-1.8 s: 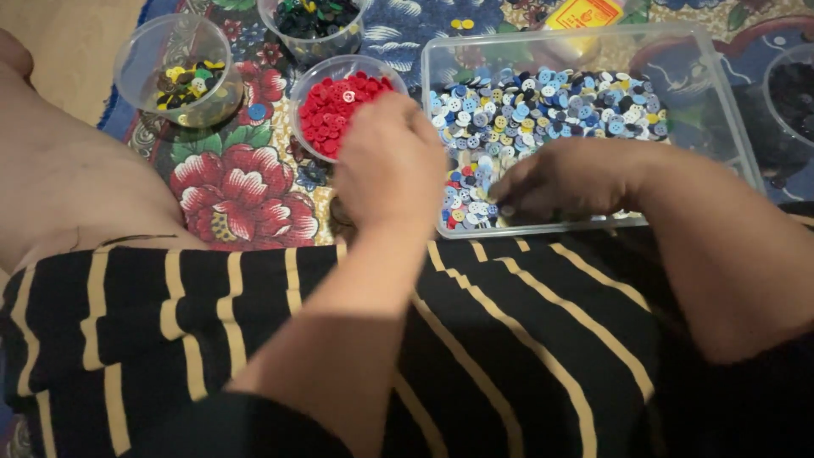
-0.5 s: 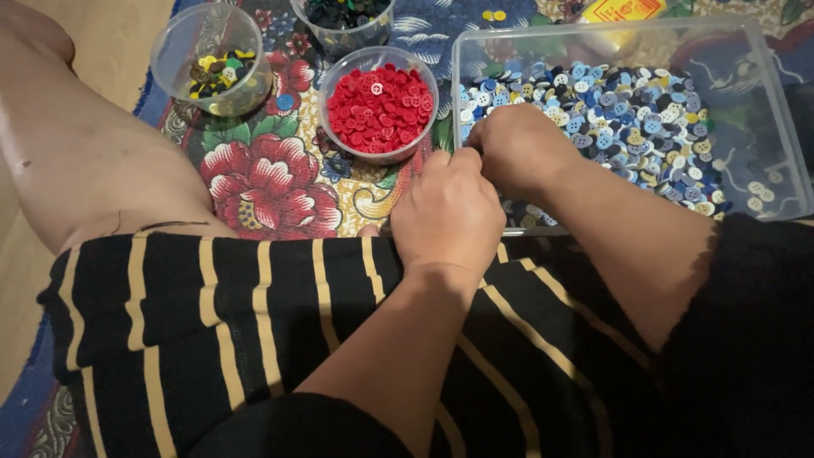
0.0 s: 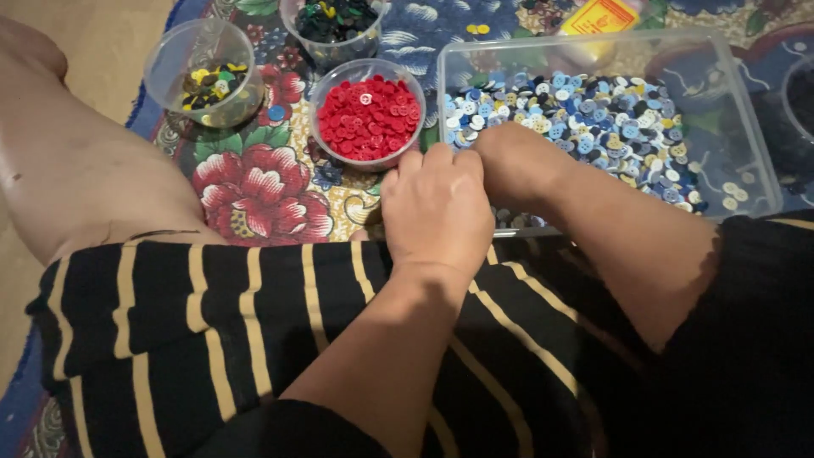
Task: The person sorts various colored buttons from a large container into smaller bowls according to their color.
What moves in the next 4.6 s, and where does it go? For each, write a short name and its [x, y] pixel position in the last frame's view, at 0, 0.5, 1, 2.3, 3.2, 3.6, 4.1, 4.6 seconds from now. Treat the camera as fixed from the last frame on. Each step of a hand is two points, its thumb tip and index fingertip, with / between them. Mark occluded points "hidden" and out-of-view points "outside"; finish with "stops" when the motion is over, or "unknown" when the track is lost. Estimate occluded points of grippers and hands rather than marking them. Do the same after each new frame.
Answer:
pile of mixed colored buttons: [591, 127] [602, 127] [605, 121] [614, 128] [608, 129] stops
black button: hidden hidden hidden hidden hidden hidden [591, 161] [614, 143]
left hand: [466, 171]/[467, 177] [481, 170]/[480, 174] [484, 162]/[483, 174] [486, 147]/[492, 138] [570, 197]/[561, 203] [563, 205]/[566, 211] [558, 200]/[564, 205] [575, 177]/[572, 190]
right hand: [482, 172]/[480, 182] [489, 183]/[484, 193] [514, 186]/[505, 186] [501, 154]/[495, 150] unknown

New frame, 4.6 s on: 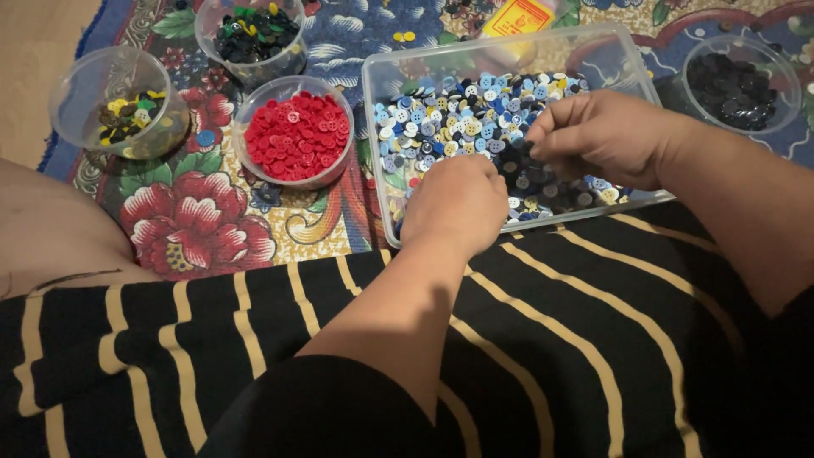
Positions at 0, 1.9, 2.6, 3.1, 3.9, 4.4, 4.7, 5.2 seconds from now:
left hand: [492, 182]/[493, 194] [489, 188]/[489, 202] [488, 211]/[470, 216] [496, 199]/[493, 200] [484, 218]/[465, 217] [475, 198]/[471, 200] [523, 208]/[479, 222] [541, 226]/[482, 240]
right hand: [541, 153]/[536, 148] [707, 68]/[708, 76] [541, 213]/[556, 148] [539, 165]/[540, 163] [492, 232]/[481, 234] [517, 156]/[488, 140] [559, 104]/[548, 91] [502, 171]/[488, 153]

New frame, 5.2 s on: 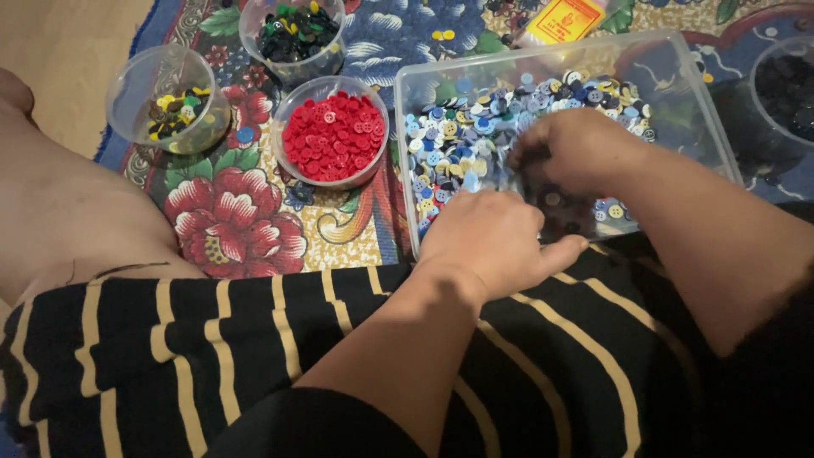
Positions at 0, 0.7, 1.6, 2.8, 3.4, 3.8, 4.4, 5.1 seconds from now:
pile of mixed colored buttons: [511, 142] [537, 133] stops
black button: hidden hidden hidden [565, 133] [627, 100] hidden hidden hidden
left hand: [573, 240]/[509, 250] [580, 217]/[534, 237] [580, 192]/[511, 238] [532, 204]/[516, 211] [530, 200]/[519, 210] [530, 199]/[519, 204] [531, 201]/[513, 211] [534, 199]/[520, 210]
right hand: [534, 177]/[520, 157] [595, 76]/[591, 52] [810, 74]/[808, 69] [585, 145]/[582, 129] [640, 89]/[625, 99] unknown

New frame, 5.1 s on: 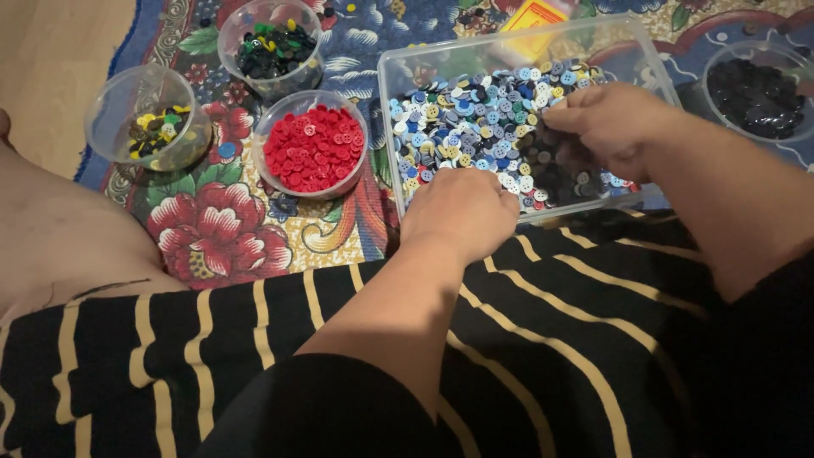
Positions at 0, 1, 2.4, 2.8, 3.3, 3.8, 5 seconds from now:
right hand: [550, 114]/[547, 128] [624, 83]/[618, 95] [571, 123]/[560, 97] [581, 119]/[571, 107] [559, 182]/[528, 176] [550, 130]/[540, 114] [535, 146]/[541, 132]

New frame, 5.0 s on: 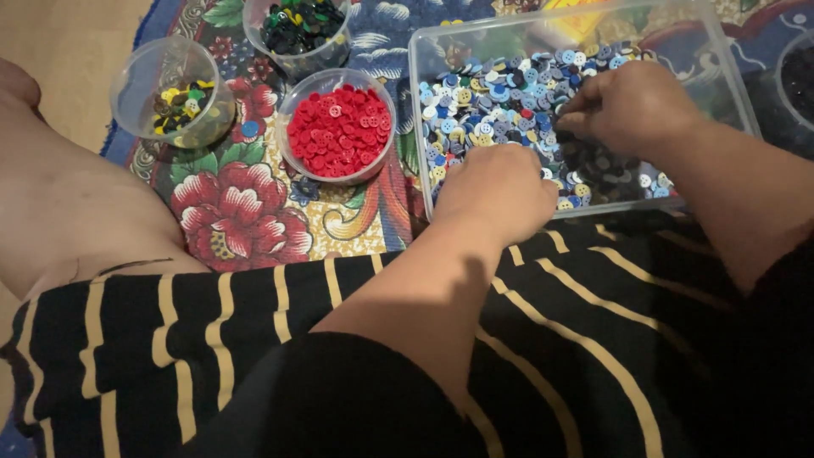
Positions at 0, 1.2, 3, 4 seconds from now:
left hand: [540, 190]/[529, 189] [538, 168]/[521, 156] [523, 135]/[513, 131] [515, 132]/[503, 125]
right hand: [571, 126]/[578, 111] [570, 105]/[577, 106] [758, 23]/[740, 20] [608, 137]/[579, 129]

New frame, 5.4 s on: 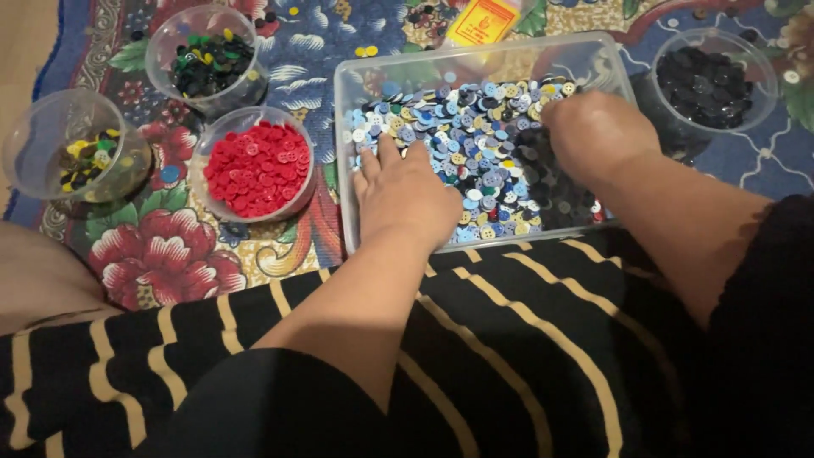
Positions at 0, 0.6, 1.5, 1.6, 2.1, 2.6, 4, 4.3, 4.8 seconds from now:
pile of mixed colored buttons: [473, 159] [490, 155] [469, 153] [469, 152] [475, 155] [484, 160] [474, 148] [472, 149] [477, 155]
left hand: [445, 188]/[412, 147] [482, 155]/[457, 127] [493, 169]/[490, 159] [507, 173]/[504, 172] [460, 157]/[414, 130] [506, 160]/[493, 137] [481, 192]/[438, 145] [471, 196]/[458, 170] [451, 135]/[406, 97]
right hand: [573, 126]/[563, 127] [678, 80]/[670, 61] [538, 106]/[528, 95] [532, 109]/[521, 102] [549, 101]/[543, 103] [698, 54]/[698, 54] [534, 205]/[529, 146] [495, 195]/[497, 151] [500, 178]/[492, 133]

